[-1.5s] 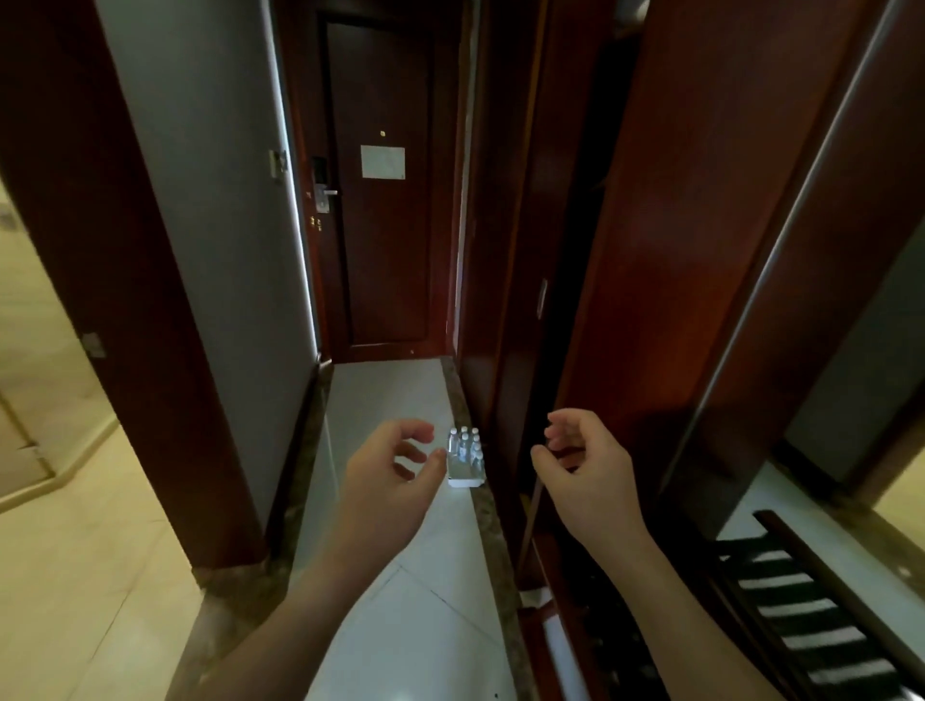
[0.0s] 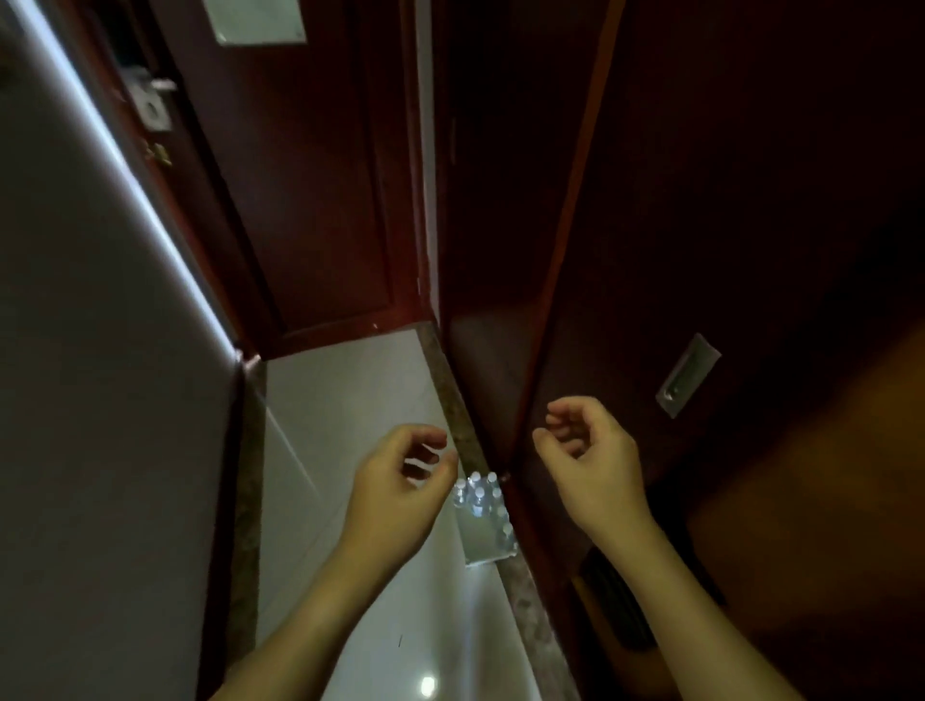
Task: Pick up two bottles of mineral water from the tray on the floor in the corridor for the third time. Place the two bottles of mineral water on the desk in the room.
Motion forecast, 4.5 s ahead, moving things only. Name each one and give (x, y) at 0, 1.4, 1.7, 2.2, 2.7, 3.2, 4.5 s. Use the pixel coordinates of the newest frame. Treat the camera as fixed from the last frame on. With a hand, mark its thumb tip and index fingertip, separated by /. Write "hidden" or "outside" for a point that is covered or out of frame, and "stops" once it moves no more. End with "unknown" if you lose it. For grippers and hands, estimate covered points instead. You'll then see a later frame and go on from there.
clear water bottle with white cap: (504, 517) (503, 526) (493, 531) (461, 411) (417, 188) outside hidden
clear water bottle with white cap: (510, 539) hidden (509, 541) (494, 402) (473, 184) outside hidden
left hand: (450, 456)/(452, 443) (495, 525)/(506, 509) (492, 532)/(492, 516) (468, 411)/(468, 398) (425, 157)/(438, 177) outside unknown

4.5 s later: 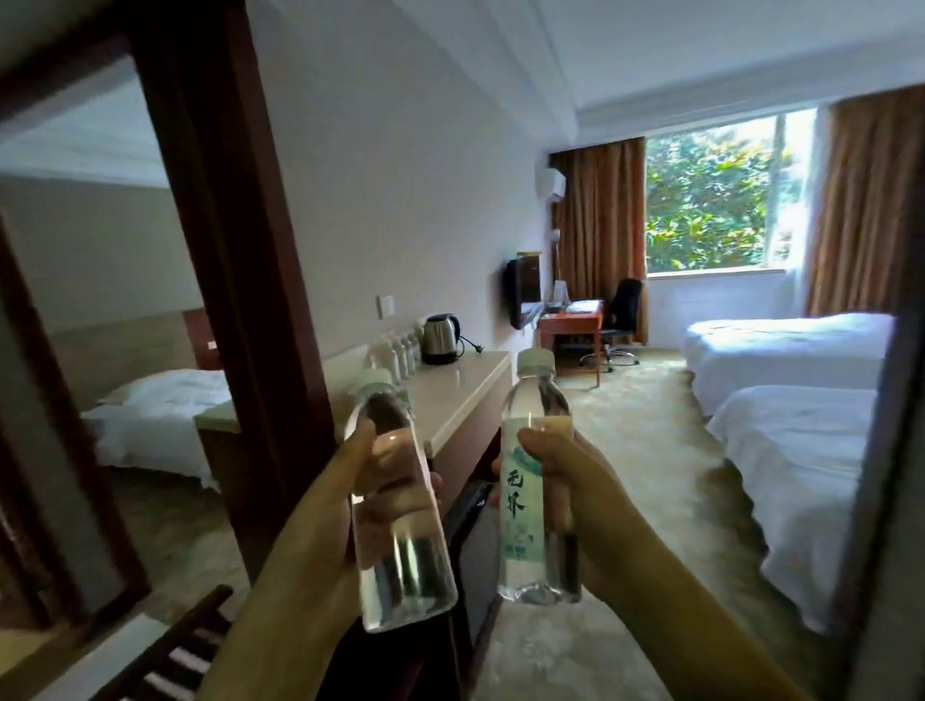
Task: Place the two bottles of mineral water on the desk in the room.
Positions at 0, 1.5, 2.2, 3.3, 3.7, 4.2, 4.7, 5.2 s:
clear water bottle with white cap: (396, 509) (597, 299) (587, 279) (595, 269) (607, 259) (613, 254) (602, 256) (605, 255)
clear water bottle with white cap: (538, 483) (633, 296) (604, 271) (612, 261) (621, 253) (629, 250) (613, 251) (613, 252)
left hand: (383, 414)/(392, 458) (600, 281)/(608, 293) (589, 267)/(596, 273) (594, 260)/(598, 265) (607, 253)/(612, 257) (616, 249)/(617, 251) (604, 251)/(604, 253) (605, 253)/(606, 253)
right hand: (506, 449)/(510, 447) (631, 289)/(632, 289) (603, 267)/(604, 270) (612, 259)/(611, 259) (621, 251)/(622, 252) (628, 249)/(627, 250) (612, 251)/(611, 251) (612, 252)/(611, 252)

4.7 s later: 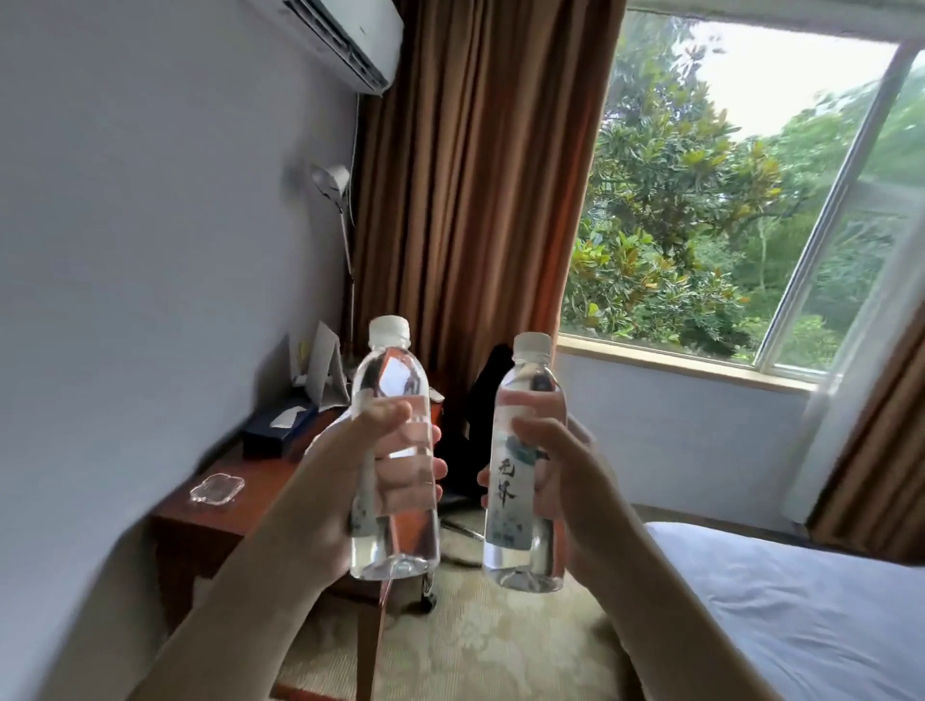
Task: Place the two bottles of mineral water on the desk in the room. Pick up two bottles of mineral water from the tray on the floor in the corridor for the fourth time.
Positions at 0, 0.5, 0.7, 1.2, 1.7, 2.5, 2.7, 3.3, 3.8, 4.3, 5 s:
clear water bottle with white cap: (392, 454) (456, 343) (437, 332) (326, 371) (277, 452) (272, 489) (268, 497) (245, 490) (253, 474) (253, 474) hidden
clear water bottle with white cap: (526, 468) (506, 341) (478, 329) (366, 358) (307, 429) (289, 466) (286, 471) (262, 470) (268, 454) (268, 454) hidden
left hand: (414, 413)/(425, 406) (459, 330)/(469, 329) (443, 324)/(446, 324) (341, 374)/(323, 366) (294, 458)/(270, 449) (290, 492)/(264, 493) (287, 500)/(263, 503) (266, 494)/(239, 498) (269, 477)/(230, 485) (255, 358)/(226, 349) (481, 388)/(481, 394)
right hand: (510, 430)/(499, 407) (499, 334)/(494, 327) (463, 331)/(460, 320) (363, 378)/(349, 362) (313, 449)/(294, 440) (299, 489)/(281, 476) (289, 493)/(278, 481) (270, 493)/(257, 482) (286, 475)/(272, 450) (261, 353)/(235, 330) (424, 382)/(406, 349)

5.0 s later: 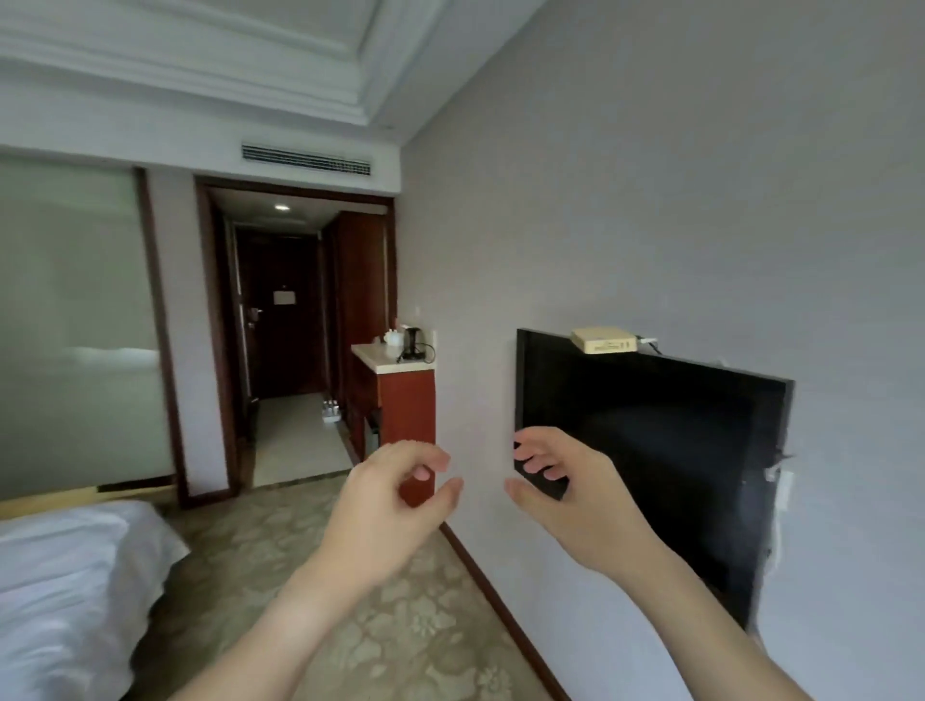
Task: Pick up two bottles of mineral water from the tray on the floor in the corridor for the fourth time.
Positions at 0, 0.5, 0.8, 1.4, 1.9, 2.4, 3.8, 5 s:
left hand: (461, 488)/(453, 474) (220, 445)/(218, 439) (226, 398)/(228, 400) (206, 349)/(207, 348) (231, 326)/(231, 322) (276, 313)/(276, 310) (308, 301)/(307, 298) (313, 305)/(312, 303)
right hand: (506, 484)/(507, 440) (271, 429)/(271, 406) (261, 393)/(263, 376) (237, 347)/(238, 337) (255, 327)/(257, 321) (289, 313)/(290, 306) (314, 303)/(315, 299) (317, 306)/(318, 303)

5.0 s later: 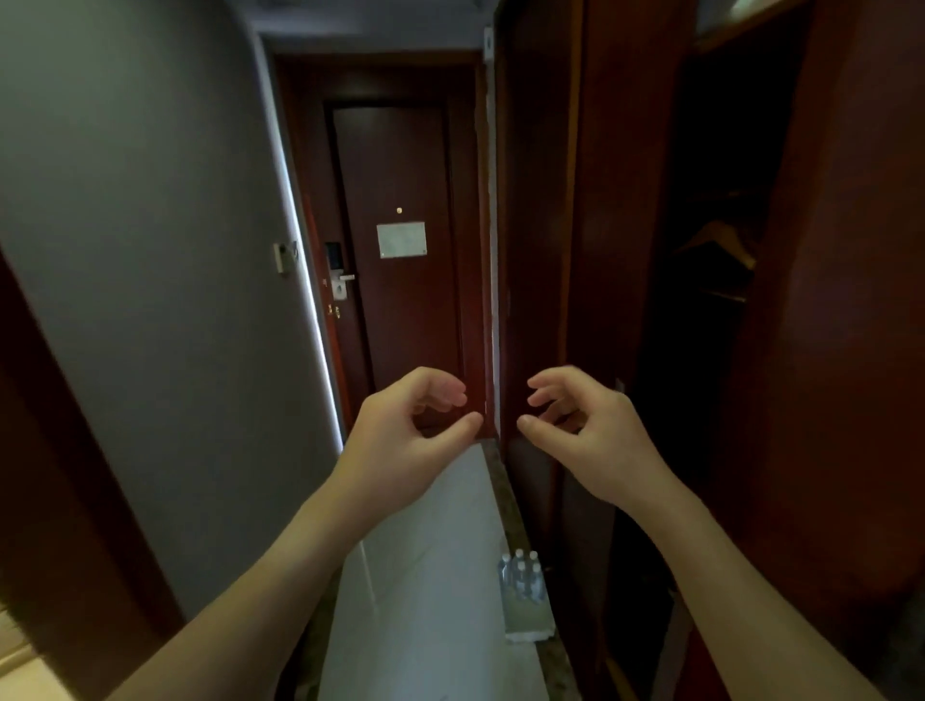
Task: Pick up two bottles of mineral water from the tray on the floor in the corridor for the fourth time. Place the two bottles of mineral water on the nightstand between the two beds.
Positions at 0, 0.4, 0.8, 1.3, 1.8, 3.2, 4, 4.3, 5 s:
clear water bottle with white cap: (520, 580) (520, 580) (520, 580) (520, 580) (520, 580) (515, 457) (494, 273) (487, 247) (570, 273)
clear water bottle with white cap: (536, 581) (536, 581) (536, 581) (536, 581) (536, 581) (535, 462) (513, 270) (510, 251) (573, 288)
left hand: (479, 416)/(470, 397) (451, 356)/(446, 346) (475, 361)/(474, 354) (509, 416)/(509, 408) (513, 505)/(513, 499) (519, 463)/(516, 454) (502, 271)/(503, 263) (493, 245)/(499, 239) (568, 276)/(595, 262)
right hand: (517, 418)/(523, 382) (467, 364)/(472, 348) (480, 376)/(486, 363) (517, 422)/(524, 414) (517, 502)/(525, 501) (521, 469)/(529, 463) (501, 272)/(510, 258) (498, 250)/(510, 240) (566, 278)/(585, 258)

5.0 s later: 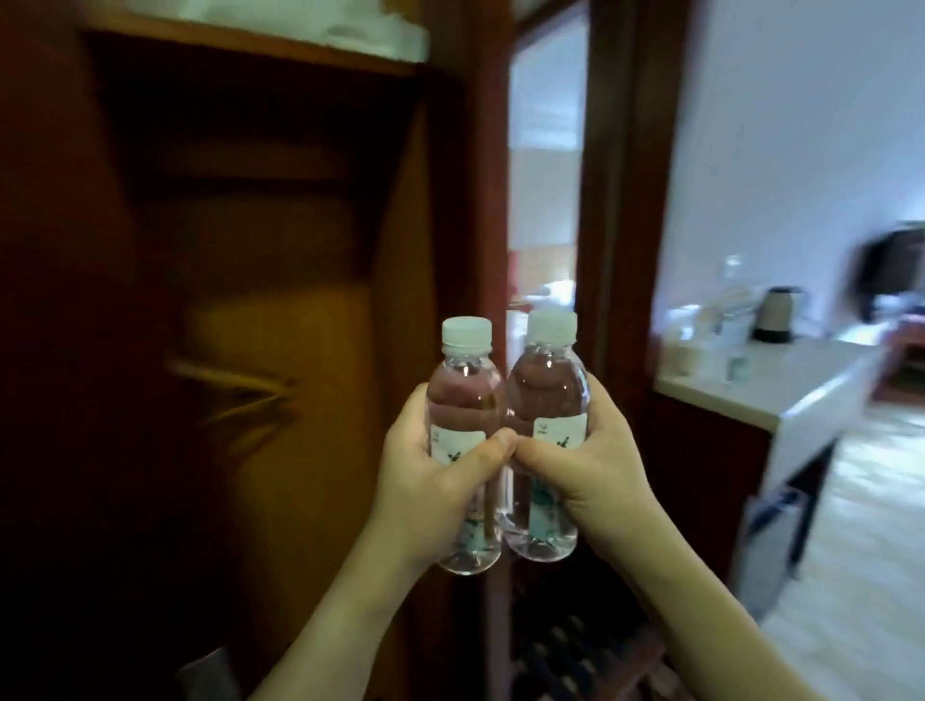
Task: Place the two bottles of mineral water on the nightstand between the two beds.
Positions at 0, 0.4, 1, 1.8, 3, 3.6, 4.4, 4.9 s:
clear water bottle with white cap: (465, 447) (900, 384) outside outside outside outside outside outside
clear water bottle with white cap: (545, 437) outside outside outside outside outside outside outside
left hand: (508, 438)/(489, 397) outside outside outside outside outside outside outside
right hand: (502, 446)/(523, 388) (905, 408)/outside outside outside outside outside outside outside

